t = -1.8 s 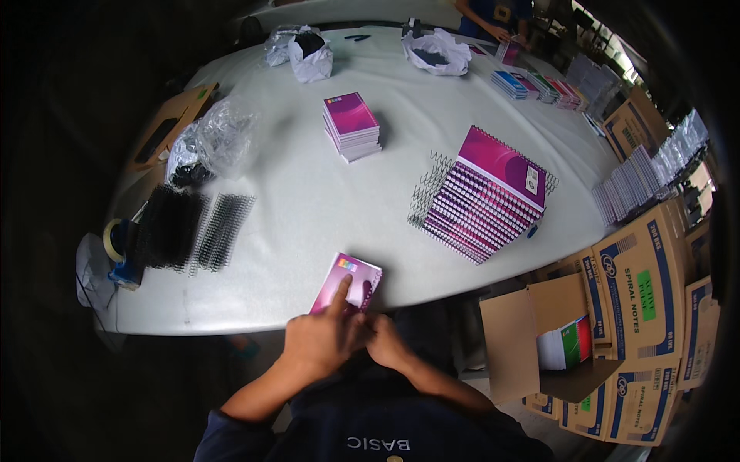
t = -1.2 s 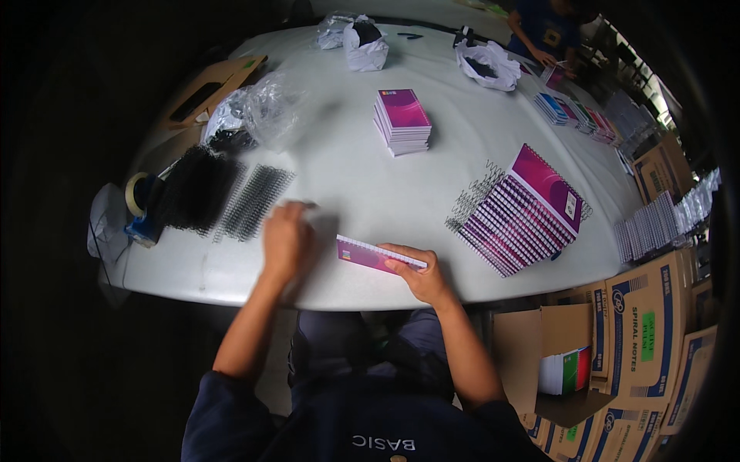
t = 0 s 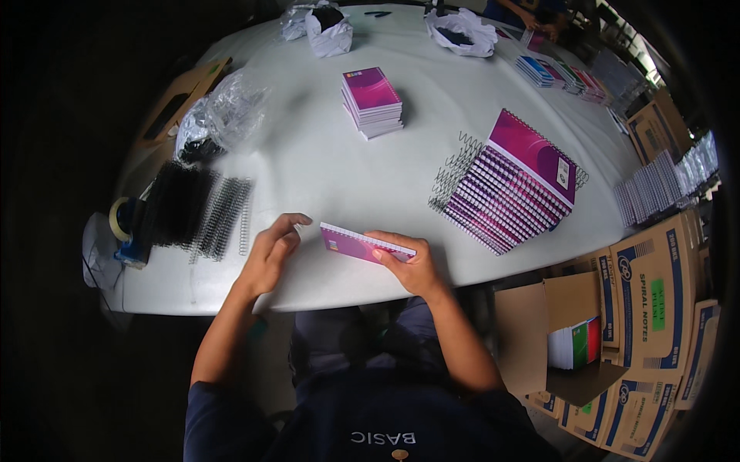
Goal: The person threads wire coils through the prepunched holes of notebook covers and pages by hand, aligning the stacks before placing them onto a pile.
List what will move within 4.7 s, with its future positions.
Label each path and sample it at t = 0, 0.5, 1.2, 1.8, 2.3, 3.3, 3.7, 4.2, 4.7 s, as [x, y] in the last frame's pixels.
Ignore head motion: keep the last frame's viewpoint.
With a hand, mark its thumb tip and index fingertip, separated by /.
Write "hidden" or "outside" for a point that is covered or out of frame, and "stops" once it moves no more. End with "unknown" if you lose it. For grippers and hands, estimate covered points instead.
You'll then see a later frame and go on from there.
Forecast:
magenta notebook: [363, 245] [363, 249] [351, 254] [358, 257] [363, 297] [354, 302] [357, 301] [354, 289] [334, 261]
black wire coil: [294, 229] [293, 228] [307, 235] [312, 241] [295, 249] [299, 264] [297, 249] [313, 248] [329, 248]
left hand: [294, 237]/[306, 227] [310, 235]/[303, 232] [314, 250]/[310, 236] [332, 261]/[318, 205] [347, 337]/[312, 278] [364, 329]/[344, 296] [365, 341]/[342, 272] [377, 299]/[340, 234] [373, 341]/[362, 274]
right hand: [375, 253]/[367, 235] [375, 254]/[367, 238] [364, 258]/[356, 241] [368, 264]/[357, 245] [367, 300]/[354, 283] [360, 304]/[349, 283] [352, 300]/[345, 271] [345, 291]/[335, 261] [345, 282]/[339, 253]

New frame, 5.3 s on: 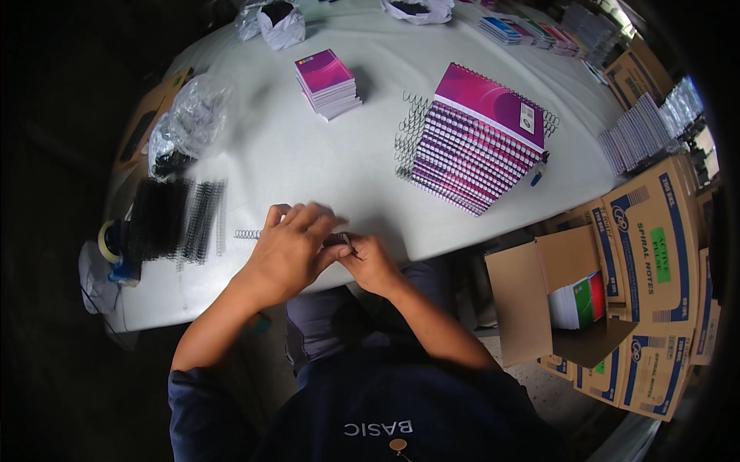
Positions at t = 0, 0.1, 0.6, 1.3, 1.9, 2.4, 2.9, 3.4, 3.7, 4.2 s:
magenta notebook: [335, 240] [330, 250] [345, 254] [499, 105] stops
magenta notebook: [323, 70] [323, 70] [323, 70] [323, 70] [328, 117] [344, 222] [343, 216] [342, 216] [341, 218] [335, 255]
black wire coil: [289, 236] [289, 246] [296, 250] [500, 130] [492, 127] stops
black wire coil: hidden hidden hidden hidden hidden hidden [246, 230] [265, 231] [265, 212] [256, 219]
left hand: [343, 253]/[339, 234] [340, 258]/[338, 242] [355, 254]/[350, 235] [430, 65]/[426, 95] [332, 149]/[331, 140] [291, 229]/[287, 210] [254, 207]/[262, 200] [281, 195]/[282, 230] [293, 212]/[290, 201] [332, 300]/[300, 239]
right hand: [329, 251]/[326, 244] [329, 252]/[324, 245] [345, 253]/[340, 245] [531, 150]/[543, 127] [420, 209]/[430, 180] [354, 227]/[344, 210] [357, 221]/[346, 206] [356, 225]/[344, 210] [354, 225]/[344, 209] [345, 260]/[332, 245]

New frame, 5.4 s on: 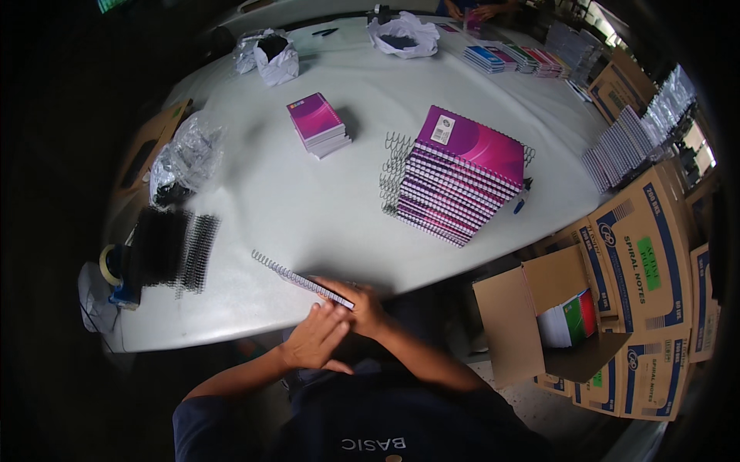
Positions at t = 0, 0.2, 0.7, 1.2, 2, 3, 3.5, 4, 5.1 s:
magenta notebook: [317, 290] [331, 305] [326, 284] [341, 285] [347, 296] [477, 137] stops
magenta notebook: [313, 117] [313, 117] [313, 117] [313, 117] [313, 117] [301, 110] [337, 220] [364, 261] [339, 263]
magenta notebook: hidden hidden hidden hidden hidden hidden [342, 191] [334, 215] [334, 215]
black wire coil: [297, 278] [278, 283] [292, 272] [314, 271] [336, 280] [488, 120] stops
left hand: [350, 363]/[339, 308] [355, 322]/[330, 271] [334, 291]/[335, 280] [348, 280]/[346, 268] [366, 291]/[350, 272] [358, 90]/[350, 84] [337, 243]/[344, 223] [226, 245]/[217, 237] [228, 230]/[224, 229]
right hand: [323, 308]/[312, 281] [321, 304]/[308, 279] [318, 291]/[316, 285] [334, 284]/[330, 281] [353, 288]/[353, 285] [526, 192]/[533, 184] [370, 240]/[363, 230] [363, 268]/[357, 249] [343, 269]/[334, 255]

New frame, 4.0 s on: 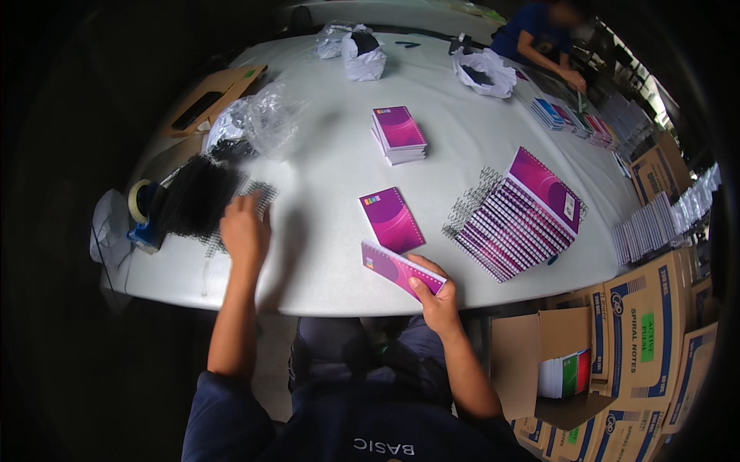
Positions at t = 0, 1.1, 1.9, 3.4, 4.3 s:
magenta notebook: [401, 271] [377, 268] [376, 270] [371, 306] [388, 296]
black wire coil: hidden [261, 206] [316, 241] [327, 272] [341, 276]
left hand: [272, 220]/[264, 210] [282, 206]/[276, 204] [326, 236]/[317, 249] [364, 359]/[356, 298] [387, 308]/[396, 288]
right hand: [410, 278]/[407, 259] [390, 274]/[384, 259] [387, 276]/[381, 259] [376, 311]/[367, 294] [370, 297]/[374, 273]

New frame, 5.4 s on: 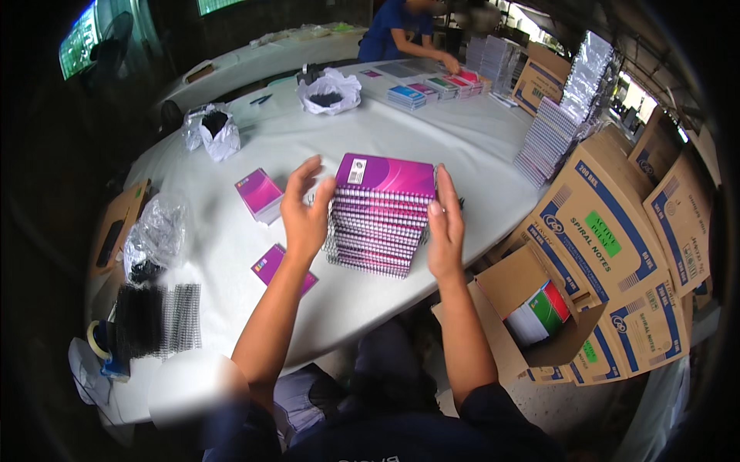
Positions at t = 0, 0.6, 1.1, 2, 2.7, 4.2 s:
magenta notebook: [275, 267] [303, 287] [264, 315] [270, 310] [272, 308] [273, 355]
black wire coil: hidden hidden hidden [186, 318] [235, 322] [237, 353]
left hand: [337, 183]/[324, 171] [292, 291]/[288, 271] [261, 320]/[251, 299] [197, 312]/[189, 316] [239, 311]/[241, 324] [292, 383]/[238, 337]
right hand: [428, 204]/[430, 173] [353, 334]/[343, 335] [299, 313]/[296, 297] [298, 310]/[285, 300] [299, 308]/[287, 295] [295, 354]/[278, 346]

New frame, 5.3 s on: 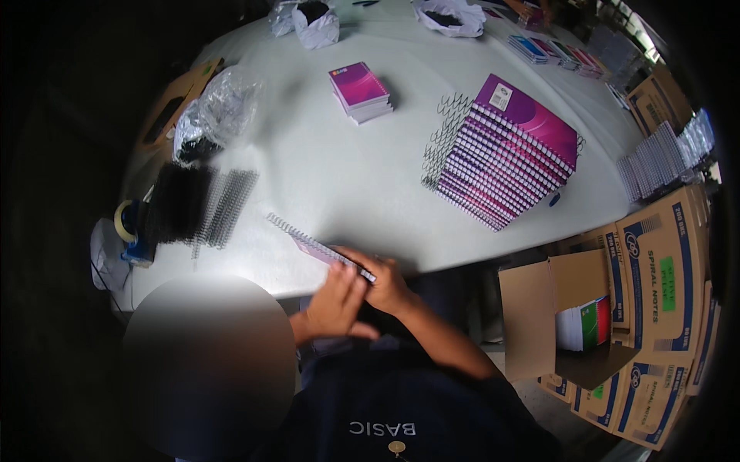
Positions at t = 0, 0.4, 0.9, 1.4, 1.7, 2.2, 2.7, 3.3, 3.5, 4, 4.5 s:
magenta notebook: [328, 255] [362, 256] [362, 249] [393, 232] [523, 77] [539, 123] [540, 121] [534, 118] stops
stack of unbound magenta notebooks: [361, 95] [361, 95] [361, 95] [361, 95] [361, 95] [361, 95] [361, 95] [361, 95] [367, 94] [360, 108] [353, 166]
black wire coil: [318, 245] [311, 256] [315, 243] [379, 222] [552, 63] [548, 107] stops
left hand: [374, 342]/[363, 278] [356, 265]/[365, 241] [363, 260]/[367, 243] [403, 245]/[372, 171] [516, 105]/[499, 64] [503, 84]/[481, 85] [482, 70]/[472, 100] [384, 62]/[373, 64] [368, 67]/[338, 59] [384, 83]/[360, 82] [394, 148]/[387, 110]
right hand: [345, 278]/[338, 249] [351, 260]/[347, 246] [351, 256]/[346, 248] [401, 245]/[398, 226] [570, 164]/[585, 144] [572, 154]/[587, 146] [567, 153]/[571, 146] [532, 213]/[557, 208] [438, 245]/[444, 233] [424, 245]/[426, 239] [426, 236]/[426, 231]

